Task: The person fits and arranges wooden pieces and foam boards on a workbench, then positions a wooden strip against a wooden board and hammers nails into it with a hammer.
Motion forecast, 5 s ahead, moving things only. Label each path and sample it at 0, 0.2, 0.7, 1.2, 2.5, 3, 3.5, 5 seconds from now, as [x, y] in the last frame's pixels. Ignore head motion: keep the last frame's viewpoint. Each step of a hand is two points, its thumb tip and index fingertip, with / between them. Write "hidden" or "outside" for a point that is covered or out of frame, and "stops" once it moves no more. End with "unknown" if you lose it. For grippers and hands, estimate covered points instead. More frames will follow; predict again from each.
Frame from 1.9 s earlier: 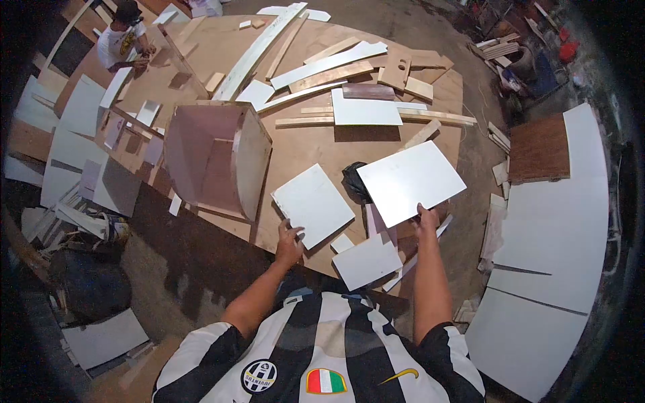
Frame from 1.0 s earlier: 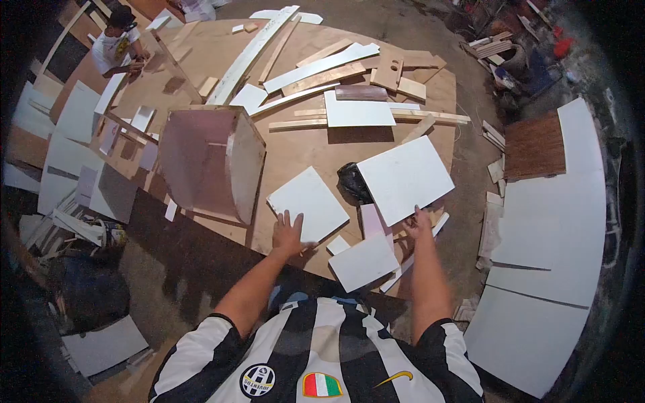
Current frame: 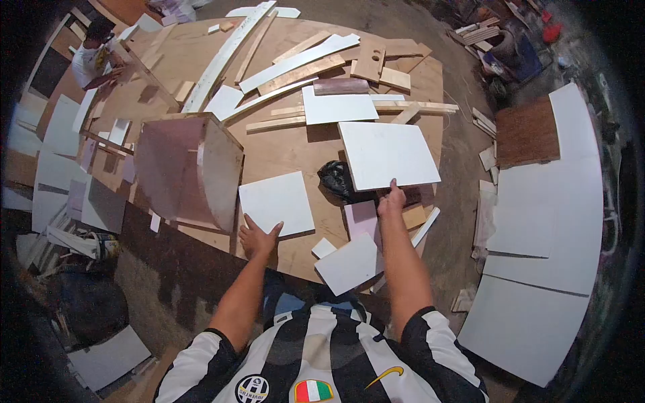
large white board: [389, 154] [389, 149] [373, 130] [319, 116] [314, 111] stops
small rectangular plywood board with one white face: [350, 264] [350, 264] [350, 264] [350, 264] [332, 257] [321, 270] [315, 280] [342, 278]
thin wooden strip with a white side: [410, 247] [410, 247] [410, 247] [410, 247] [410, 247] [410, 247] [410, 244] [378, 243]
left hand: [281, 226]/[242, 216] [282, 227]/[245, 217] [327, 171]/[332, 176] [296, 148]/[297, 147] [310, 240]/[312, 244] [286, 251]/[290, 255] [285, 262]/[290, 263] [313, 269]/[316, 267]
right hand: [393, 179]/[391, 184] [389, 171]/[388, 177] [380, 159]/[381, 160] [343, 148]/[345, 147] [369, 250]/[365, 249] [302, 290]/[302, 266] [370, 277]/[385, 265] [364, 239]/[366, 238]

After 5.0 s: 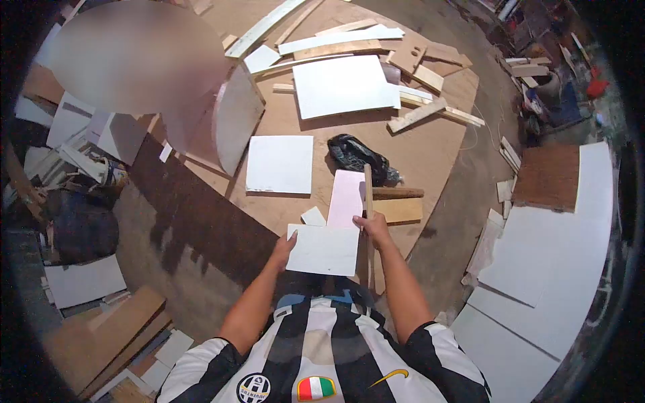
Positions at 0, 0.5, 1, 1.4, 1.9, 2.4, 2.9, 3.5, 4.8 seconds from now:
small rectangular plywood board with one white face: [322, 250] [293, 248] [284, 262] [291, 252] [328, 248] [330, 246] stops
thin wooden strip with a white side: [370, 230] [330, 207] [341, 235] [318, 177] [383, 250] [366, 242] [367, 241] [345, 238] [363, 254]
pale pink board: [346, 199] [289, 149] stops
short narrow white board: [315, 219] [315, 219] [311, 220] [285, 164] [299, 172] stops
left hand: [297, 231]/[301, 232] [265, 238]/[272, 238] [261, 243]/[267, 244] [269, 235]/[273, 235] [313, 230]/[309, 226] [310, 221]/[312, 219] [336, 228]/[337, 226] [341, 255]/[333, 244] [326, 242]/[320, 233]
right hand: [354, 217]/[357, 217] [310, 185]/[316, 179] [318, 239]/[331, 222] [289, 174]/[305, 156] [366, 247]/[369, 239] [357, 242]/[354, 231] [362, 232]/[368, 219] [364, 233]/[380, 219] [346, 255]/[346, 245]

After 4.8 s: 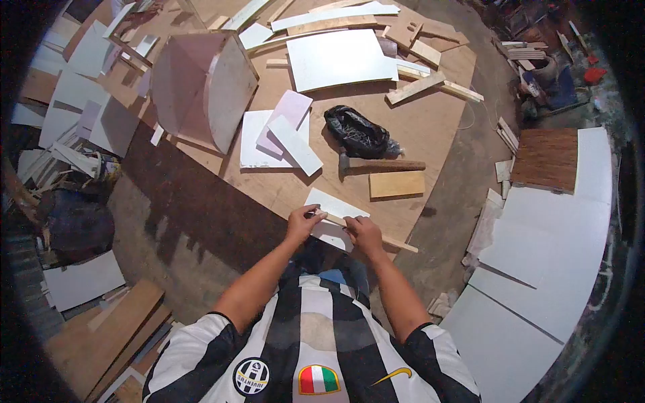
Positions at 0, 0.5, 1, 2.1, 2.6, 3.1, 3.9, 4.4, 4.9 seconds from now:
thin wooden strip with a white side: [365, 231] [367, 220] [366, 215] stops
left hand: [327, 217]/[319, 209] [321, 200]/[310, 193] stops
right hand: [348, 231]/[347, 220] [346, 213]/[345, 202] [356, 217]/[358, 205] [372, 225]/[374, 216] stops

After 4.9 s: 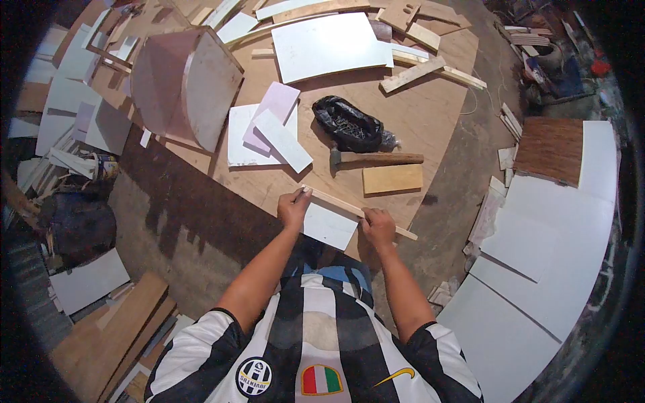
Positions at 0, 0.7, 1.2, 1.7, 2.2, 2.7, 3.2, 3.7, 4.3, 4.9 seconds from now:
left hand: [311, 192]/[301, 189] [310, 193]/[301, 190] [310, 194]/[301, 191] [298, 176]/[298, 183] stops
right hand: [363, 220]/[365, 209] [362, 220]/[364, 210] [355, 216]/[358, 208] [356, 216]/[358, 207] [359, 220]/[361, 207] [346, 215]/[351, 201] [350, 211]/[352, 202] [362, 172]/[362, 163] [345, 120]/[343, 114] [358, 113]/[360, 117]

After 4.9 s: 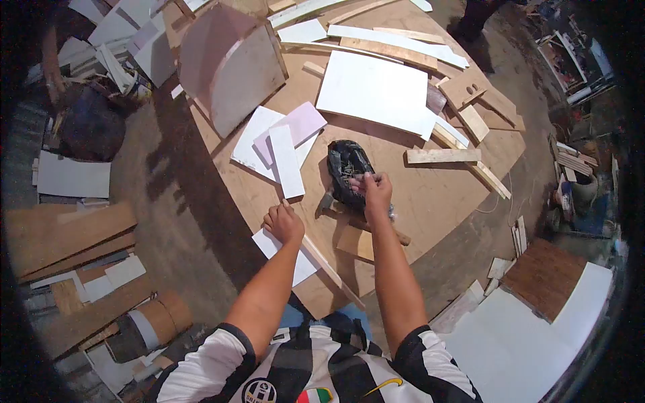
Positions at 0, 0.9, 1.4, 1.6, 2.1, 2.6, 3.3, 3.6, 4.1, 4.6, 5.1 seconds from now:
small rectangular plywood board with one white face: [288, 253] [288, 253] [288, 253] [288, 253] [288, 253] [288, 253] [280, 250] [277, 254] [274, 247] [278, 268] [294, 269]
thin wooden strip with a white side: [321, 260] [319, 259] [322, 263] [322, 267] [323, 263] [323, 265] [314, 273] [329, 274] [333, 276] stops
small bunch of nails: [361, 181] [352, 244] hidden hidden hidden hidden hidden hidden hidden hidden hidden
left hand: [287, 203]/[287, 208] [290, 200]/[287, 206] [288, 207]/[284, 206] [288, 222]/[280, 211] [289, 220]/[280, 212] [290, 221]/[283, 211] [282, 257]/[275, 255] [273, 262]/[265, 258] [268, 246]/[262, 237] [267, 260]/[275, 267] [274, 235]/[280, 234]
right hand: [368, 171]/[368, 176] [363, 226]/[354, 229] [345, 251]/[344, 253] [319, 257]/[328, 254] [309, 251]/[320, 250] [309, 253]/[319, 250] [303, 261]/[310, 258] [321, 264]/[328, 263] [325, 263]/[334, 263] [311, 277]/[330, 257] [323, 282]/[325, 293]

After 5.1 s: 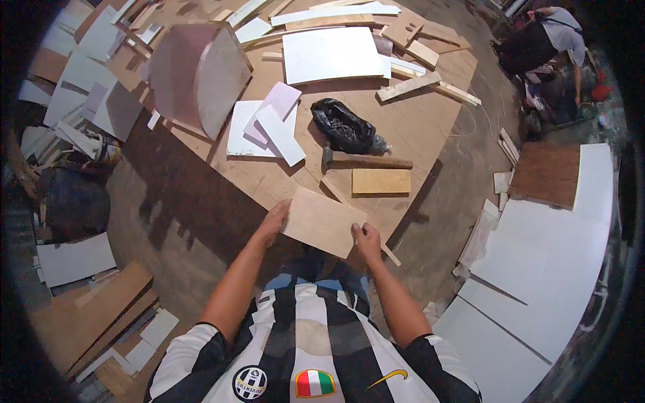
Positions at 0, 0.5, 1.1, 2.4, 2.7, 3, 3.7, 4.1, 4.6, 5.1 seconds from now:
small rectangular plywood board with one white face: [324, 223] [332, 219] [333, 209] [329, 203] [330, 203] [331, 201] [332, 201] [333, 201] [333, 202] [328, 203]
thin wooden strip with a white side: [361, 221] [361, 221] [361, 220] [357, 207] stops
left hand: [292, 202]/[296, 202] [316, 190]/[310, 184] [319, 185]/[316, 180] [308, 183]/[305, 179] [307, 185]/[303, 182] [309, 182]/[305, 180] [309, 182]/[305, 180] [310, 182]/[304, 179] [310, 182]/[304, 179] [310, 185]/[309, 180]
right hand: [354, 227]/[360, 238] [351, 233]/[352, 239] [370, 235]/[378, 228] [353, 211]/[360, 207] [356, 210]/[359, 206] [358, 208]/[359, 207] [357, 208]/[359, 206] [358, 210]/[364, 207] stops

